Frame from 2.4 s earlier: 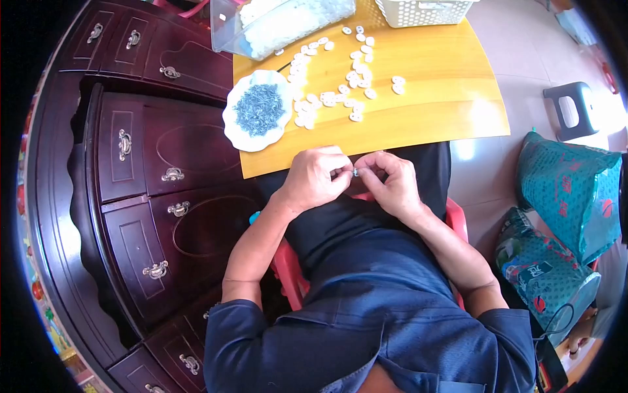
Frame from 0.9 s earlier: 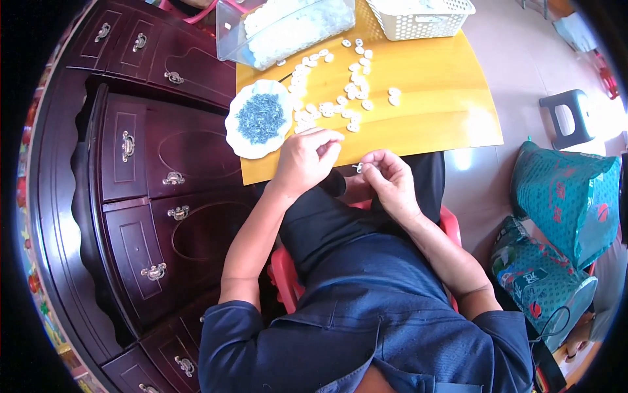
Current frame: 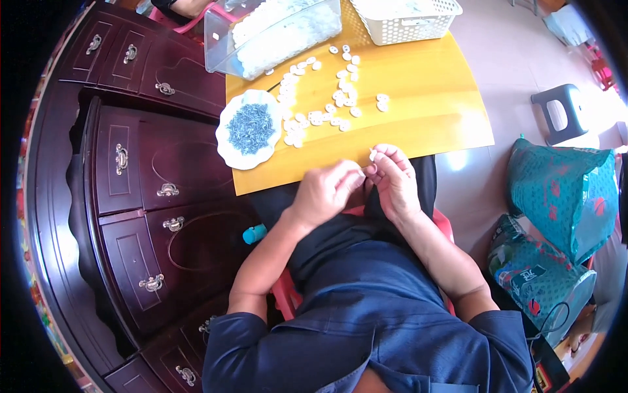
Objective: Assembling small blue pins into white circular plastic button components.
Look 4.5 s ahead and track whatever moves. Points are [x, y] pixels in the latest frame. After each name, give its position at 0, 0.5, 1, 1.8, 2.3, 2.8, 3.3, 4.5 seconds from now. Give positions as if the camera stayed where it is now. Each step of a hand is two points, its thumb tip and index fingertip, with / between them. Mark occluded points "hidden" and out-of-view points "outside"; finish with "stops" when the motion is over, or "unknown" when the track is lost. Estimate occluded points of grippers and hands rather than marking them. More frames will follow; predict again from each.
white plastic button piece: [374, 155] [369, 160] [356, 171] [364, 164] [371, 158] [368, 161] [353, 175] [348, 178]
white plastic button piece: [361, 174] [348, 170] [334, 166] [349, 177] [374, 187] [380, 206] [332, 170] [343, 178]
left hand: [357, 175]/[359, 170] [386, 204]/[384, 195] [336, 171]/[335, 157] [349, 180]/[351, 172] [375, 192]/[372, 185] [380, 209]/[380, 203] [335, 177]/[334, 161] [342, 185]/[346, 169]
right hand: [379, 156]/[377, 150] [374, 159]/[370, 153] [364, 168]/[362, 163] [369, 165]/[367, 158] [377, 159]/[376, 152] [374, 160]/[373, 155] [361, 174]/[358, 169] [353, 178]/[351, 173]

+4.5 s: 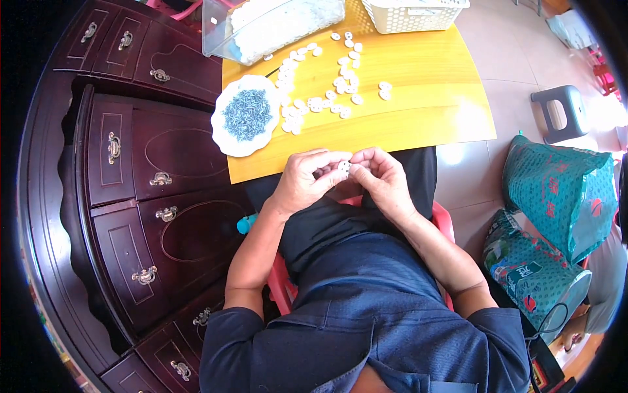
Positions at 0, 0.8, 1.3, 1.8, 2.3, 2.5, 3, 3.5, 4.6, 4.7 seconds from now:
left hand: [343, 174]/[346, 158] [350, 172]/[352, 151] [346, 172]/[352, 155] [352, 169]/[356, 156] [350, 163]/[354, 153] [343, 157]/[349, 153] [334, 36]/[336, 13] [313, 102]/[314, 97] [337, 177]/[339, 174] [337, 177]/[338, 175]
right hand: [354, 167]/[352, 162] [359, 162]/[351, 164] [357, 161]/[348, 167] [359, 162]/[350, 171] [358, 161]/[349, 168] [355, 163]/[344, 174] [345, 171]/[340, 182] [346, 171]/[341, 181] [354, 162]/[344, 165] [353, 163]/[344, 167]

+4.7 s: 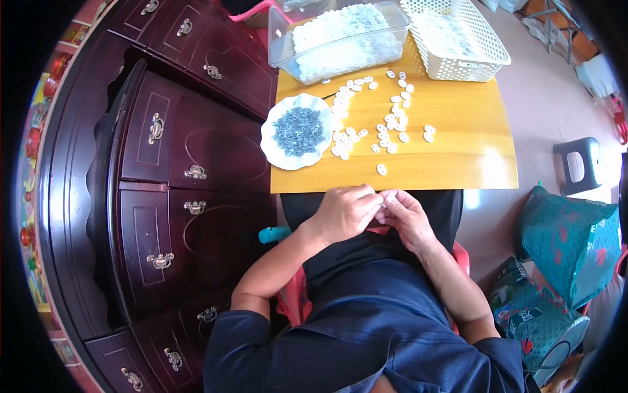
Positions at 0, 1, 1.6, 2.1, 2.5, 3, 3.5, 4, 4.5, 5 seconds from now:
white plastic button piece: [383, 202] hidden [384, 204] [387, 197] [386, 195] [383, 198] [380, 201] [381, 201] [394, 189] [397, 188]
small blue pin: hidden hidden hidden [379, 195] [381, 192] [380, 196] [378, 199] [384, 193] [390, 187] [393, 185]
left hand: [376, 205]/[378, 204] [317, 163]/[312, 155] [319, 161]/[317, 159] [369, 192]/[369, 191] [374, 191]/[377, 180] [375, 194]/[376, 180] [375, 197]/[379, 184] [378, 199]/[384, 185] [368, 168]/[373, 157] [378, 172]/[375, 167]
right hand: [391, 195]/[381, 197] [385, 203]/[381, 207] [385, 202]/[381, 199] [389, 199]/[386, 197] [389, 196]/[387, 192] [385, 200]/[385, 194] [383, 202]/[382, 198] [383, 203]/[383, 200] [397, 190]/[396, 187] [400, 189]/[398, 186]

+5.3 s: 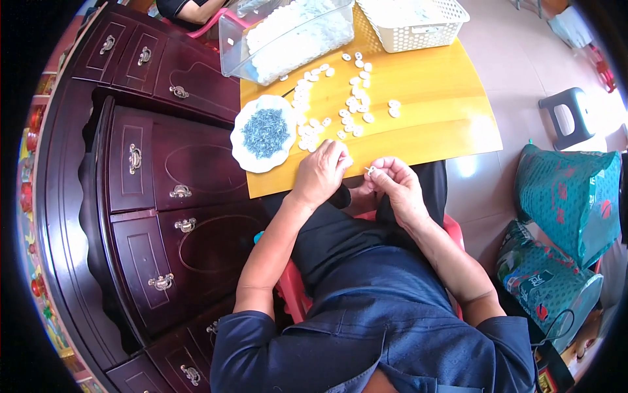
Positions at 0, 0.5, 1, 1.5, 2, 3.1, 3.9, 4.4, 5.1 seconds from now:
white plastic button piece: [371, 171] [380, 164] [385, 161] [372, 170] [365, 177] stops
white plastic button piece: [349, 159] [354, 168] [350, 169] [346, 169] [354, 174] [358, 180] [362, 182] stops
left hand: [348, 158]/[341, 155] [354, 174]/[354, 168] [395, 206]/[395, 200] [349, 178]/[348, 163] [353, 182]/[354, 166] [360, 188]/[365, 172] [365, 186]/[367, 171] stops
right hand: [375, 171]/[373, 167] [382, 166]/[381, 163] [387, 164]/[387, 159] [376, 170]/[375, 167] [370, 177]/[368, 172] [367, 180]/[361, 180] [374, 173]/[365, 179] stops

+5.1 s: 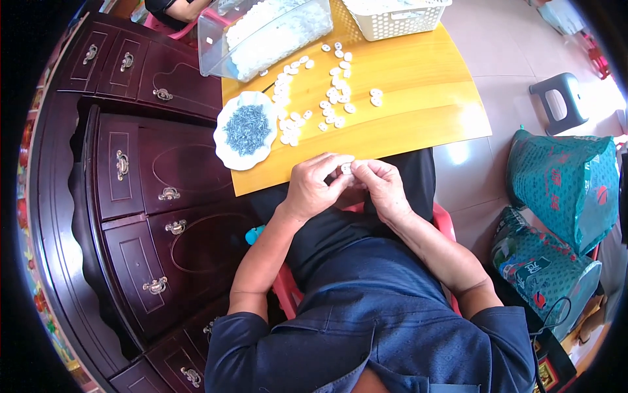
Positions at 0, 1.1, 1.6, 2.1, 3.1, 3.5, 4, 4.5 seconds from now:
left hand: [348, 175]/[350, 160] [341, 153]/[346, 149] [341, 66]/[343, 49] [335, 152]/[328, 135] [347, 183]/[345, 170] [258, 154]/[256, 149] [254, 149]/[254, 148] [253, 145]/[250, 146]

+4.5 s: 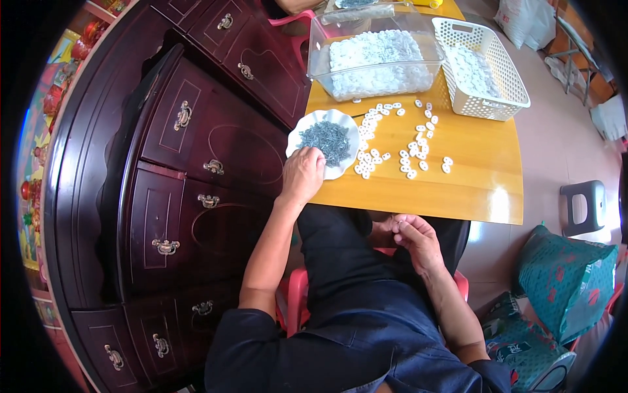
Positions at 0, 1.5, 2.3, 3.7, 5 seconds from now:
left hand: [323, 160]/[319, 160] [321, 157]/[317, 158] [398, 220]/[393, 217] [396, 214]/[395, 216] [394, 216]/[394, 219]

